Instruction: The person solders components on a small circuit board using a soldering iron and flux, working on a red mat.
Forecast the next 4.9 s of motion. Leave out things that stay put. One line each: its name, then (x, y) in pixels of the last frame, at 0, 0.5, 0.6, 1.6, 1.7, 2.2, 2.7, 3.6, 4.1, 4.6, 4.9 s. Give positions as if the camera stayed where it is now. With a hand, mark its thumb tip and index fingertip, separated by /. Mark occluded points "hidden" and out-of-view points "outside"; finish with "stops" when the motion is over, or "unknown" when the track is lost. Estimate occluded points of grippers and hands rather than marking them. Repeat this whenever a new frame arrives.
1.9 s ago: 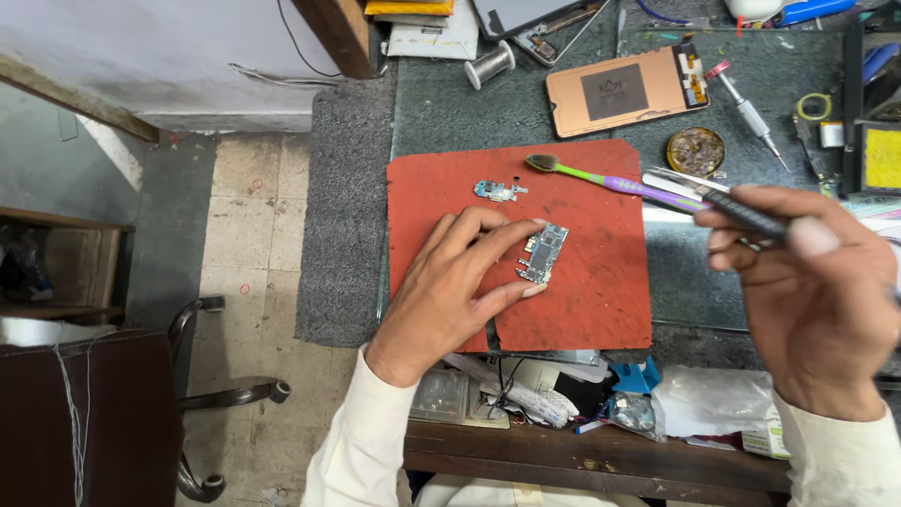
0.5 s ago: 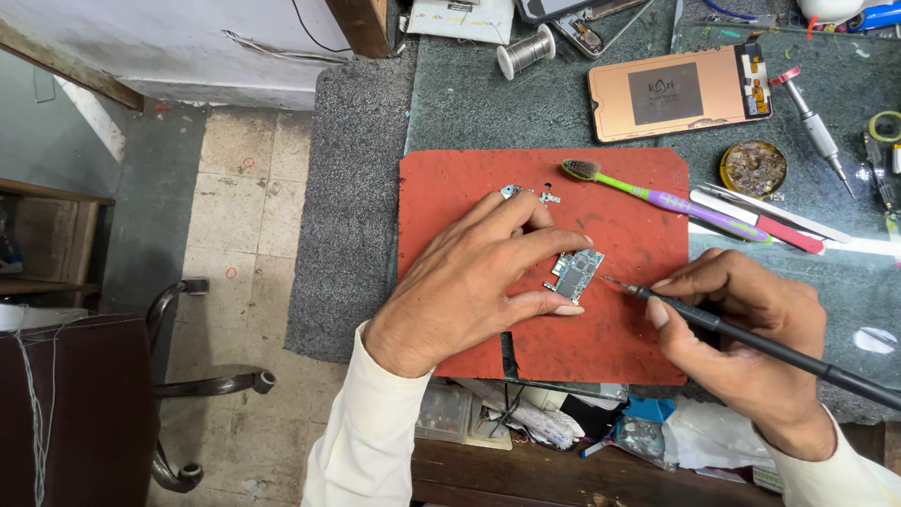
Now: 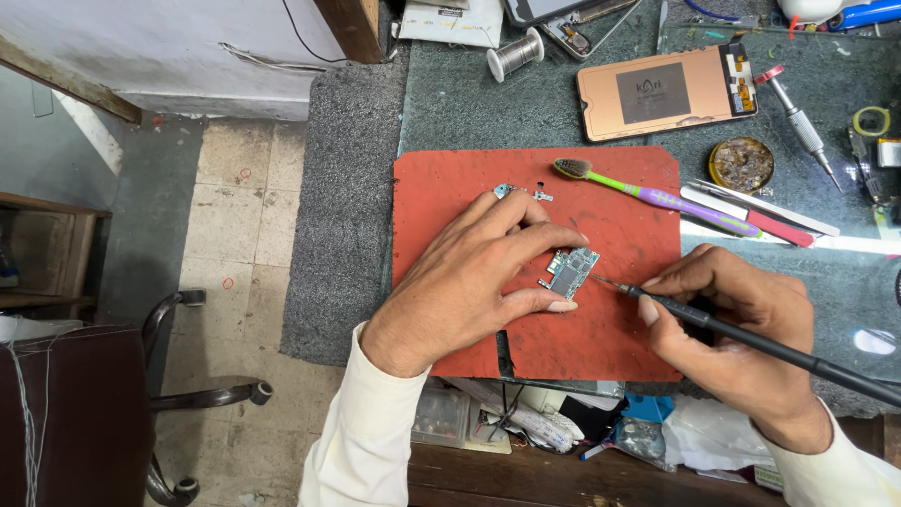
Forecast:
left hand: (567, 320)/(581, 245) (568, 317)/(580, 244) (566, 319)/(576, 245) (566, 298)/(585, 228) stops

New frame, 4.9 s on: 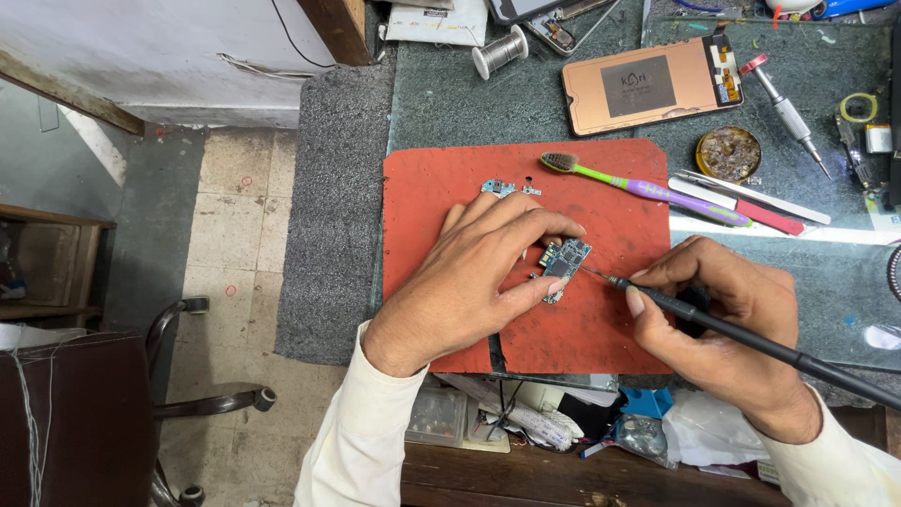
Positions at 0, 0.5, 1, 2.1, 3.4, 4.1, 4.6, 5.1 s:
dark phone circuit board: (565, 263) (565, 263) (565, 263) (565, 262) (567, 262) (566, 263) (567, 262) (540, 230)
black soldering iron: (729, 330) (728, 329) (728, 330) (729, 332) (725, 331) (723, 331) (736, 330) (728, 354)
left hand: (561, 292)/(575, 233) (560, 293)/(573, 232) (560, 294)/(573, 232) (561, 292)/(574, 231) (562, 292)/(577, 232) (561, 294)/(578, 233) (558, 294)/(574, 236) (556, 244)/(559, 195)
right hand: (632, 297)/(649, 289) (631, 297)/(648, 291) (630, 298)/(647, 291) (630, 298)/(649, 290) (628, 298)/(645, 286) (627, 298)/(646, 288) (646, 290)/(662, 282) (658, 308)/(664, 304)

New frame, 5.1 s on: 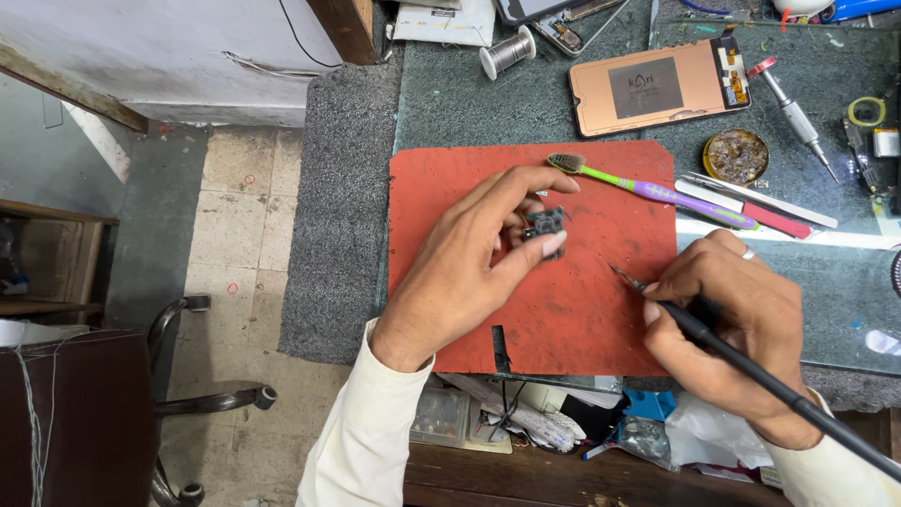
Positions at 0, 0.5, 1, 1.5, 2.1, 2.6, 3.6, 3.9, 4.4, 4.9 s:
dark phone circuit board: (543, 230) (552, 224) (584, 254) (581, 269) stops
black soldering iron: (732, 355) (745, 335) (713, 350) (704, 361) (702, 352) (694, 350) (692, 356) (691, 356) (684, 356) (681, 356)
left hand: (560, 243)/(564, 194) (527, 225)/(543, 196) (557, 240)/(558, 232) (553, 261)/(546, 252) (556, 279)/(545, 252) stops
right hand: (662, 308)/(668, 304) (660, 289)/(670, 274) (632, 302)/(658, 290) (612, 306)/(641, 297) (617, 305)/(646, 296) (614, 302)/(644, 294) (607, 302)/(642, 294) stops

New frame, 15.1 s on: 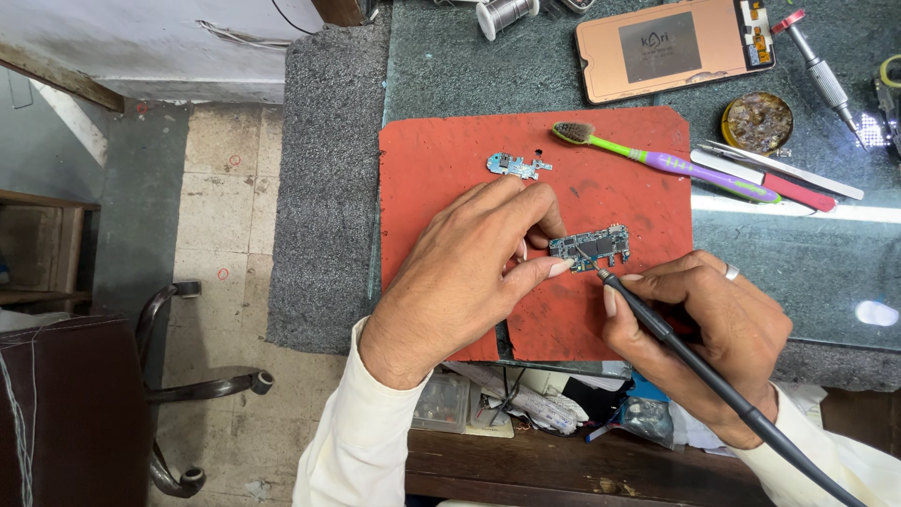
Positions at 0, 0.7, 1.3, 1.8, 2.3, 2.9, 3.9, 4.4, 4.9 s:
dark phone circuit board: (588, 248) (589, 248) (589, 248) (589, 247) (588, 247) (588, 247) (588, 247) (591, 251) (545, 279)
black soldering iron: (679, 351) (680, 351) (681, 351) (678, 350) (677, 350) (677, 351) (678, 349) (710, 347) (719, 361)
left hand: (565, 266)/(544, 237) (565, 266)/(543, 237) (563, 265)/(541, 235) (563, 265)/(541, 235) (562, 266)/(541, 236) (563, 265)/(542, 239) (562, 266)/(541, 237) (564, 266)/(542, 242) (567, 250)/(569, 239)
right hand: (604, 293)/(641, 287) (605, 294)/(641, 285) (606, 294)/(644, 286) (604, 294)/(641, 284) (606, 293)/(639, 284) (605, 295)/(640, 286) (604, 293)/(639, 284) (648, 284)/(698, 275) (663, 282)/(699, 272)

